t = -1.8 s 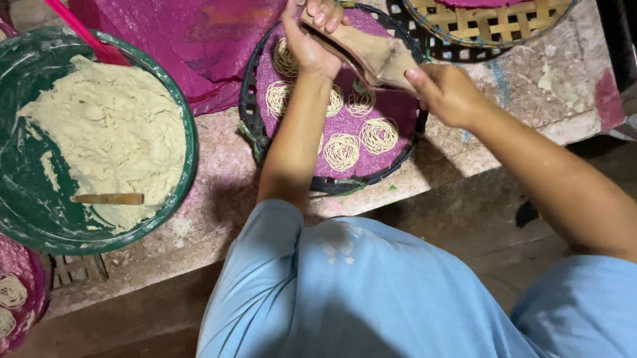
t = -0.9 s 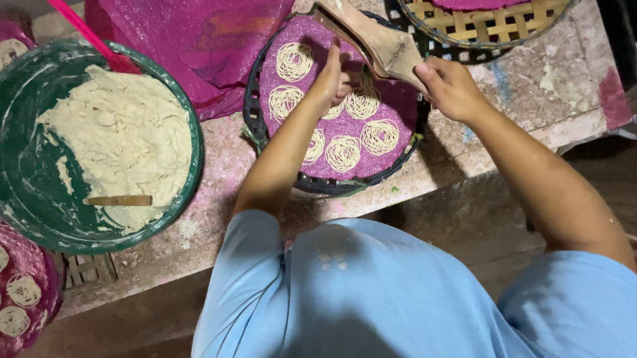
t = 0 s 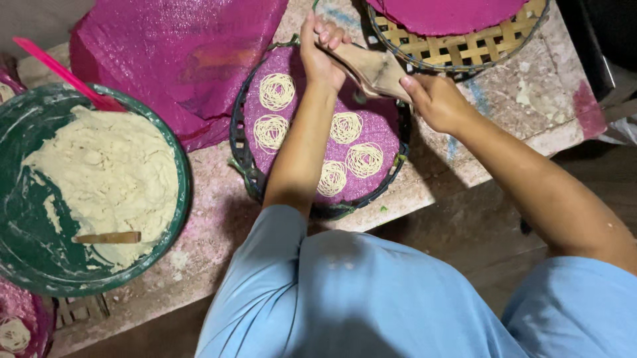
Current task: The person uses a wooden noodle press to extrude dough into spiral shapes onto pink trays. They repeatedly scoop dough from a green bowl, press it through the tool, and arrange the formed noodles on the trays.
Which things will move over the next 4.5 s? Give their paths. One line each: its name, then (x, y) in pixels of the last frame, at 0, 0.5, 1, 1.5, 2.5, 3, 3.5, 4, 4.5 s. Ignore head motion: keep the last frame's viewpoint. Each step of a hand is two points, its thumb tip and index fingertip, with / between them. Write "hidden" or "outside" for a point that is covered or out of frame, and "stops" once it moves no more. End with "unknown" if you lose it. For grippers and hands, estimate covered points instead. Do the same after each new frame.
wooden noodle press: (378, 73) (385, 73) (401, 54) (428, 42) (271, 353) (154, 274) (71, 168) (23, 176) (21, 232)
left hand: (308, 12)/(318, 31) (316, 13)/(322, 32) (337, 26)/(375, 47) (372, 73)/(364, 38) (269, 339)/(265, 327) (140, 294)/(169, 269) (110, 188)/(113, 172) (45, 165)/outside (48, 224)/(25, 219)
right hand: (408, 75)/(412, 90) (415, 73)/(424, 100) (435, 61)/(441, 83) (457, 66)/(446, 85) (331, 328)/(343, 300) (211, 207)/(209, 199) (139, 158)/(112, 140) (101, 195)/(87, 190) (147, 214)/(134, 199)

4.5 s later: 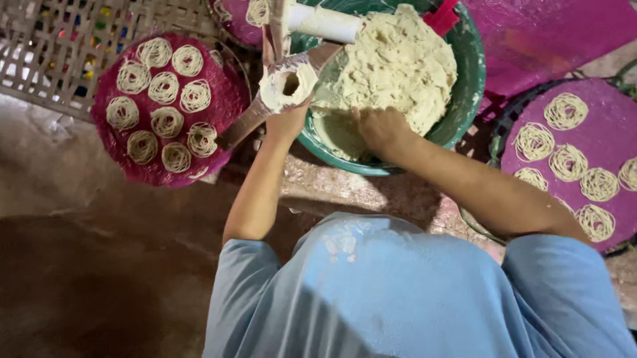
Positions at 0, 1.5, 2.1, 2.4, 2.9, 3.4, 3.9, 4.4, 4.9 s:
wooden noodle press: (289, 75) (293, 73) (355, 82) (384, 89) (388, 57) (386, 59) (372, 70) (360, 96) (362, 97)
small wooden spatula: hidden hidden (464, 110) (417, 118) (429, 119) (427, 124) (492, 101) (405, 125) (398, 119)
left hand: (311, 84)/(299, 68) (313, 75)/(299, 53) (372, 93)/(358, 41) (401, 117)/(408, 73) (402, 74)/(378, 10) (403, 63)/outside (395, 93)/(426, 47) (374, 132)/(377, 105) (367, 113)/(375, 66)
right hand: (360, 130)/(357, 111) (368, 126)/(377, 121) (474, 114)/(457, 105) (444, 123)/(438, 112) (430, 134)/(433, 102) (425, 134)/(428, 107) (490, 109)/(476, 93) (445, 128)/(432, 115) (440, 136)/(430, 121)

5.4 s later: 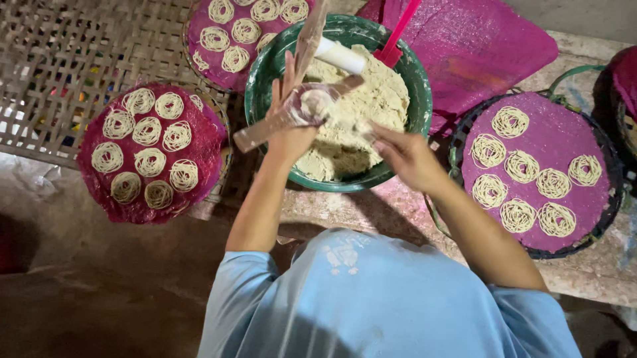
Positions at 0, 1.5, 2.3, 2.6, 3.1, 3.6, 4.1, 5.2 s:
wooden noodle press: (309, 94) (310, 78) (448, 195) (489, 237) outside outside (623, 217) (545, 186)
small wooden spatula: (366, 133) hidden (326, 123) stops
black basket tray with pink liner: (535, 173) (535, 173) (535, 173) (535, 173) (527, 176) (511, 176) (536, 174) (536, 174)
left hand: (327, 102)/(324, 79) (325, 112)/(328, 97) (430, 226)/(446, 206) (496, 257)/(495, 245) (574, 146)/(600, 123) (457, 110)/(458, 104) (440, 237)/(435, 236) (492, 116)/(511, 116)
right hand: (375, 145)/(369, 120) (369, 106)/(364, 89) (532, 232)/(556, 161) (530, 265)/(562, 248) (610, 321)/(598, 275) (629, 322)/(626, 285) (598, 279)/(573, 233) (583, 219)/(552, 251)

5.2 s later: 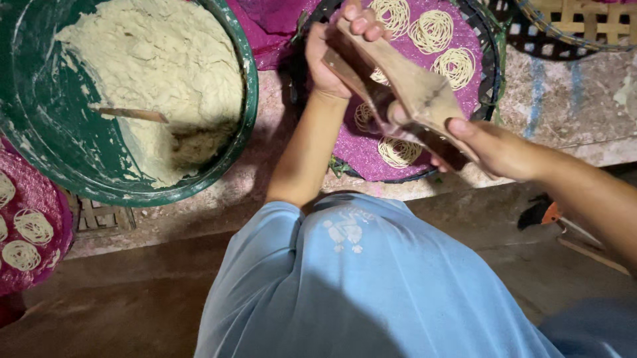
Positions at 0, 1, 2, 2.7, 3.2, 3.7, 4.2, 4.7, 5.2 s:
wooden noodle press: (413, 97) (422, 70) (359, 84) (364, 65) (378, 42) (455, 76) (502, 94) (519, 96) (511, 93)
black basket tray with pink liner: (403, 87) (403, 87) (403, 87) (403, 87) (403, 87) (403, 87) (403, 87) (403, 87) (394, 75)
noodle spiral: hidden hidden hidden (337, 113) (337, 113) (329, 100) (327, 95) (245, 90) hidden
left hand: (329, 25)/(348, 21) (359, 33)/(394, 51) (245, 40)/(272, 43) (246, 31)/(275, 36) (329, 103)/(314, 68) (333, 113)/(328, 101) (327, 101)/(323, 91) (226, 101)/(232, 85) (303, 104)/(291, 85)
right hand: (457, 124)/(444, 159) (460, 97)/(442, 119) (400, 100)/(408, 123) (401, 80)/(414, 91) (412, 73)/(399, 82) (488, 111)/(431, 101) (524, 144)/(462, 120) (539, 151)/(482, 125) (536, 144)/(471, 120)

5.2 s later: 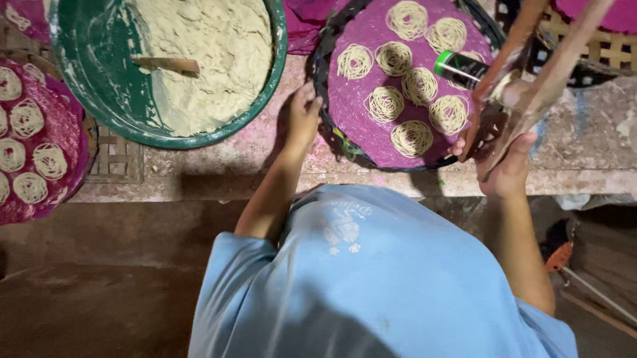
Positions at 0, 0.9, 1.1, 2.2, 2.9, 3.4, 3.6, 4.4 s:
wooden noodle press: (518, 92) (379, 103) (388, 103) (408, 71) (582, 137) (458, 120) (374, 136) (276, 128)
round pink liner sheet: (597, 14) (597, 14) (597, 14) (597, 14) (597, 14) (597, 14) (597, 14) (514, 11)
left hand: (322, 96)/(313, 79) (273, 57)/(301, 69) (284, 58)/(311, 70) (351, 108)/(339, 76) (323, 116)/(320, 94) (409, 154)/(424, 117) (391, 145)/(395, 122) (308, 131)/(284, 107)
right hand: (538, 138)/(478, 120) (413, 115)/(421, 133) (418, 110)/(436, 129) (435, 93)/(432, 111) (577, 184)/(534, 155) (475, 177)/(446, 175) (469, 112)/(468, 93) (483, 35)/(481, 33)

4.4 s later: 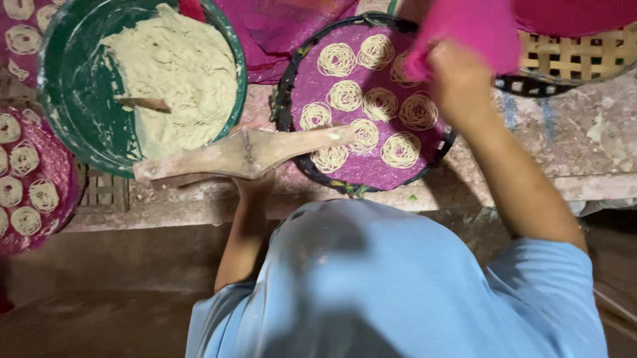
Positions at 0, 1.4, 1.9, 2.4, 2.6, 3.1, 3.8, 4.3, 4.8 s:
wooden noodle press: (247, 155) (350, 122) (347, 113) (355, 101) (356, 101) (375, 83) (235, 278) (161, 147) (75, 108)
round pink liner sheet: (468, 32) (378, 105) stops
left hand: (279, 156)/(253, 135) (257, 77)/(280, 86) (267, 69)/(279, 83) (270, 56)/(289, 59) (305, 79)/(335, 87) (313, 156)/(318, 121) (227, 260)/(244, 241) (155, 170)/(172, 169) (94, 103)/(71, 95)
right hand: (429, 59)/(426, 57) (386, 128)/(404, 152) (378, 114)/(396, 138) (386, 108)/(401, 123) (388, 107)/(405, 130) (401, 95)/(408, 115) (285, 266)/(300, 243) (209, 73)/(177, 69) (182, 97)/(157, 80)

